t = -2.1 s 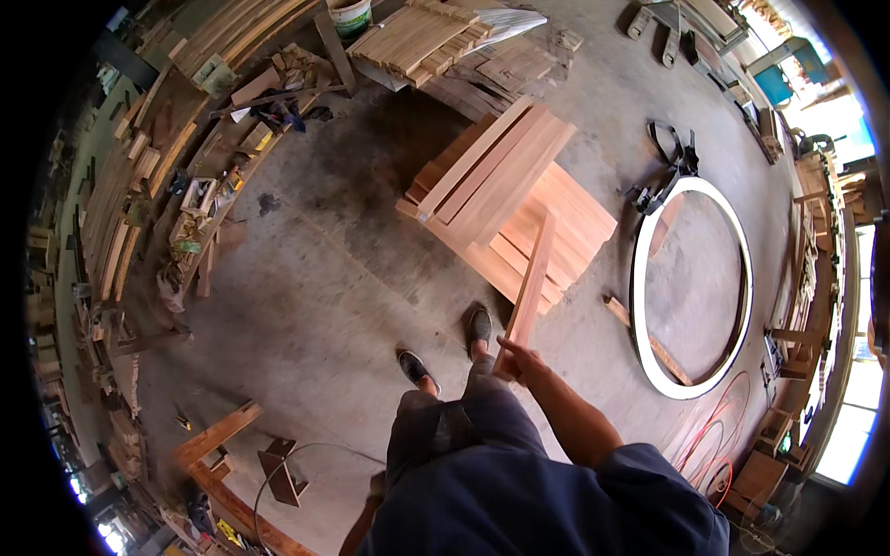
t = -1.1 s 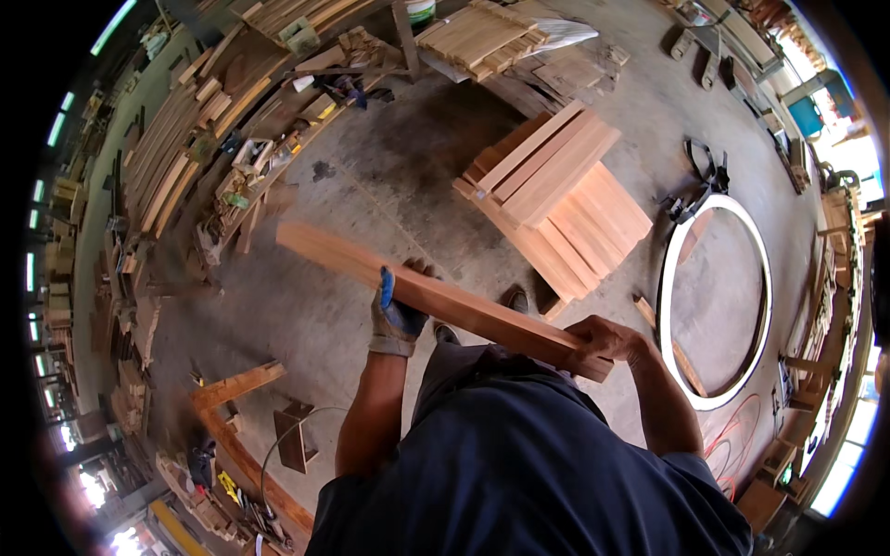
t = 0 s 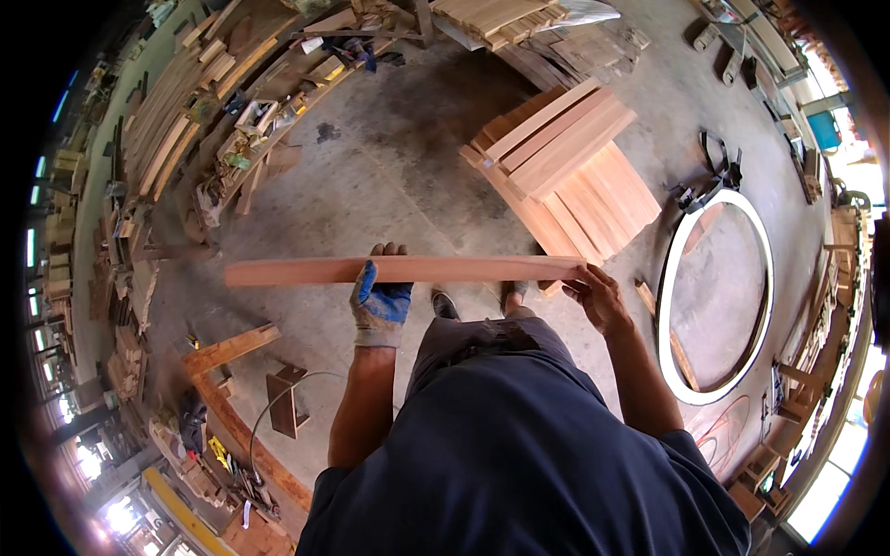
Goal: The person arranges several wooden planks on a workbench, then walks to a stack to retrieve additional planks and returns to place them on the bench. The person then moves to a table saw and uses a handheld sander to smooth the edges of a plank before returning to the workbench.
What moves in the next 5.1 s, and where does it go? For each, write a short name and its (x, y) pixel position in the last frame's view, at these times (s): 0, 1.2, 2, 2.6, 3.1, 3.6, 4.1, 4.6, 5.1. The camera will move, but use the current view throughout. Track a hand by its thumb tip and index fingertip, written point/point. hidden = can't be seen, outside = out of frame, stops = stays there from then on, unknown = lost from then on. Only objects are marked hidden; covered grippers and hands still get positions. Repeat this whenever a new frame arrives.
long reddish wooden plank: (406, 268) (378, 407) (443, 544) outside outside outside outside outside outside
left hand: (368, 267)/(381, 246) (376, 430)/(359, 405) outside/(433, 544) outside outside outside outside outside outside
right hand: (584, 266)/(572, 263) (496, 281)/(486, 267) (420, 486)/(391, 484) (373, 535)/(359, 534) (356, 538)/(349, 537) (354, 554)/(344, 555) (343, 544)/(328, 538) (345, 548)/(331, 539) (345, 552)/(332, 541)

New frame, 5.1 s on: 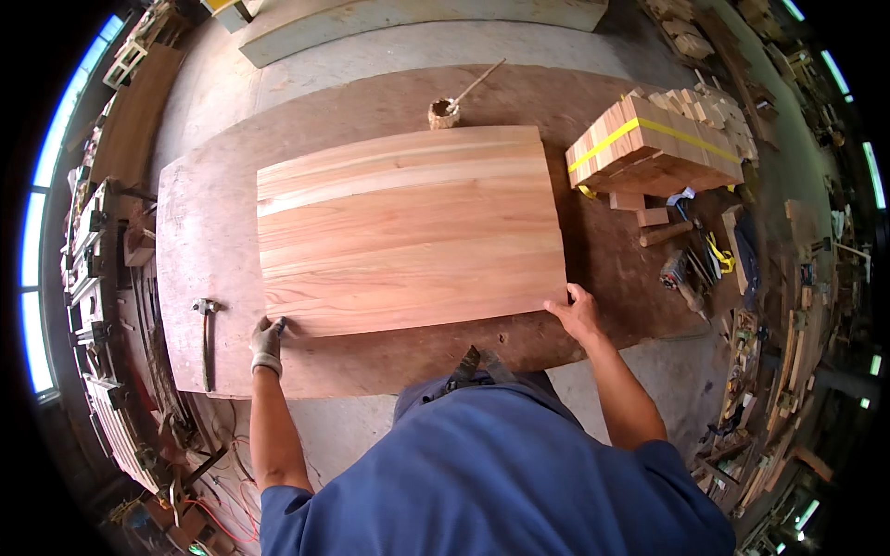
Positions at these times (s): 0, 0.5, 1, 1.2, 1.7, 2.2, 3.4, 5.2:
long reddish wooden plank: (419, 311) (419, 316) (404, 313) (417, 314) (412, 311) (391, 327) (403, 309) (402, 330)
left hand: (280, 315)/(278, 311) (282, 302)/(280, 298) (279, 305)/(279, 307) (289, 298)/(282, 298) (295, 297)/(274, 294) (410, 347)/(378, 318) (452, 457)/(451, 455) (448, 472)/(445, 468)
right hand: (548, 304)/(564, 284) (549, 287)/(556, 258) (546, 275)/(551, 250) (554, 283)/(562, 253) (551, 278)/(558, 249) (548, 337)/(578, 298) (474, 333)/(460, 296) (444, 345)/(432, 309)

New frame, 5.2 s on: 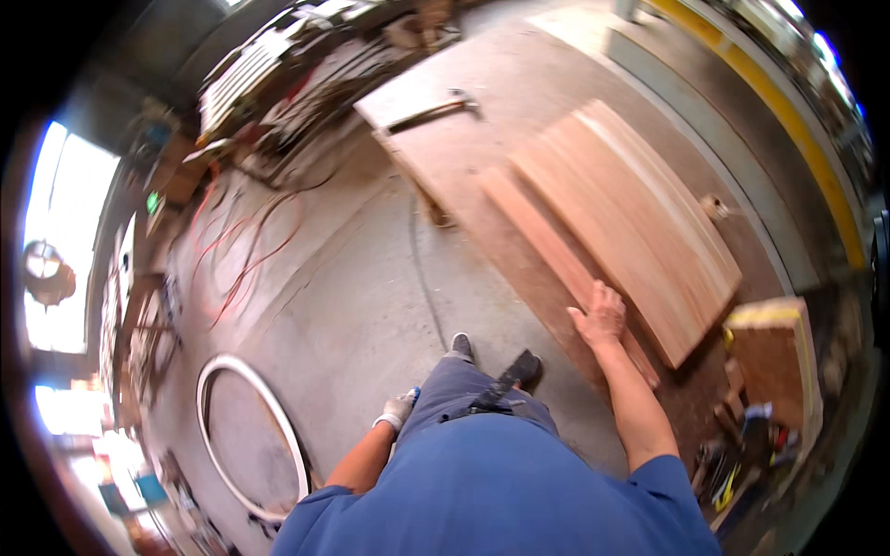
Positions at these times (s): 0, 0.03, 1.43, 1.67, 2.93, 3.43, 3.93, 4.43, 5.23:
long reddish wooden plank: (567, 268) (568, 268) (296, 187) (283, 156) (333, 23) outside (375, 3) stops
left hand: (417, 396)/(413, 392) (415, 398)/(411, 394) (277, 205)/(265, 183) (274, 179)/(266, 157) (324, 37)/(322, 36) (349, 2)/(342, 3) (371, 6)/(370, 5) stops
right hand: (574, 309)/(600, 281) (575, 306)/(601, 281) (313, 198)/(318, 183) (290, 154)/(290, 147) (343, 20)/(339, 10) (370, 7)/(373, 1) outside outside outside

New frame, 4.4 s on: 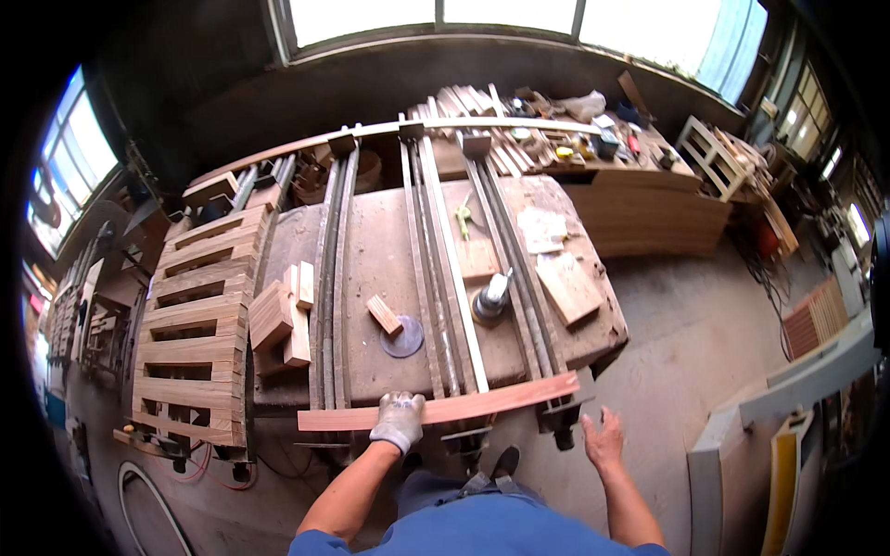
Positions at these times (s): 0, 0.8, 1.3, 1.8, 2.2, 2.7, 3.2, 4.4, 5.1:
long reddish wooden plank: (442, 410) (438, 409) (447, 418) (454, 418) (453, 420) (457, 421) (454, 407) (451, 424) (442, 411)
left hand: (415, 418)/(418, 406) (424, 407)/(425, 400) (419, 427)/(424, 415) (414, 431)/(424, 412) (415, 431)/(424, 412) (416, 432)/(423, 407) (415, 421)/(420, 402) (429, 430)/(438, 415) (435, 420)/(436, 393)
right hand: (581, 423)/(601, 411) (559, 429)/(564, 427) (550, 441)/(557, 432) (547, 444)/(554, 437) (548, 442)/(553, 434) (548, 444)/(552, 439) (547, 445)/(551, 440) (552, 443)/(556, 438) (557, 442)/(561, 436)

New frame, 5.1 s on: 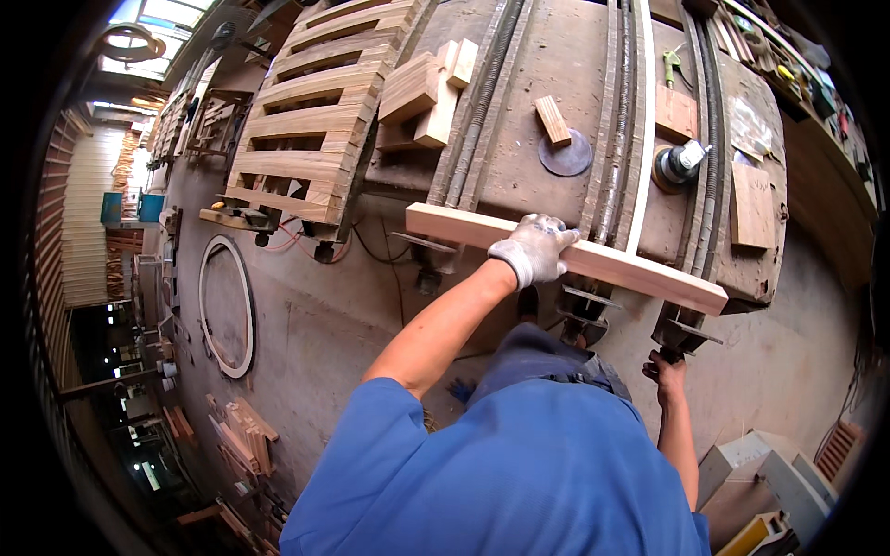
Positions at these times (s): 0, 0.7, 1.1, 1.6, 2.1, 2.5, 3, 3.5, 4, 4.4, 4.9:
long reddish wooden plank: (573, 256) (570, 274) (575, 276) (569, 274) (569, 278) (571, 283) (571, 279) (573, 273) (572, 283) stops
left hand: (561, 262)/(576, 232) (546, 268)/(570, 253) (534, 270)/(564, 252) (536, 273)/(562, 255) (536, 275)/(563, 255) (534, 279)/(563, 257) (535, 275)/(562, 255) (530, 270)/(558, 251) (529, 274)/(561, 253) (537, 278)/(571, 255) (538, 277)/(571, 255)
right hand: (653, 354)/(659, 350) (652, 356)/(658, 349) (644, 352)/(652, 348) (639, 348)/(647, 348) (640, 347)/(648, 344) (643, 348)/(646, 349) (636, 345)/(639, 348) (645, 346)/(650, 345) (643, 344)/(651, 342) (652, 349)/(659, 345) (651, 352)/(657, 349)

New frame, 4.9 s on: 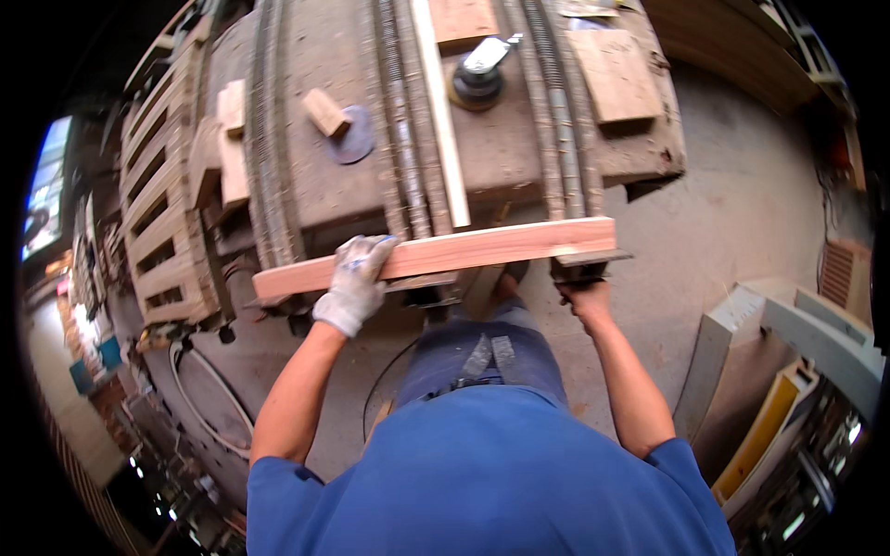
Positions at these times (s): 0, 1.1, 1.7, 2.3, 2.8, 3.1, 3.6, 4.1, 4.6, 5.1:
square wooden block: (204, 161) (204, 161) (204, 161) (204, 161) (204, 161) (211, 163) (182, 192) (152, 237) (139, 248) (139, 248)
oblong pale wooden block: (232, 156) (232, 156) (232, 156) (232, 156) (232, 156) (232, 156) (232, 156) (232, 156) (231, 151) (196, 160)
left hand: (377, 278)/(393, 242) (349, 299)/(327, 274) (325, 315)/(310, 312) (290, 334)/(257, 331) (226, 202)/(222, 206) (215, 182)/(239, 184) (192, 206)/(204, 204) (158, 249)/(168, 249) (227, 180)/(216, 186) (205, 189)/(205, 195)
right hand: (554, 285)/(562, 277) (570, 279)/(576, 277) (571, 278)/(576, 276) (566, 277)/(571, 275) (579, 282)/(592, 284) (523, 349)/(527, 354) (495, 311)/(502, 316) (502, 321)/(511, 323) (485, 331)/(495, 333) (496, 330)/(502, 335)

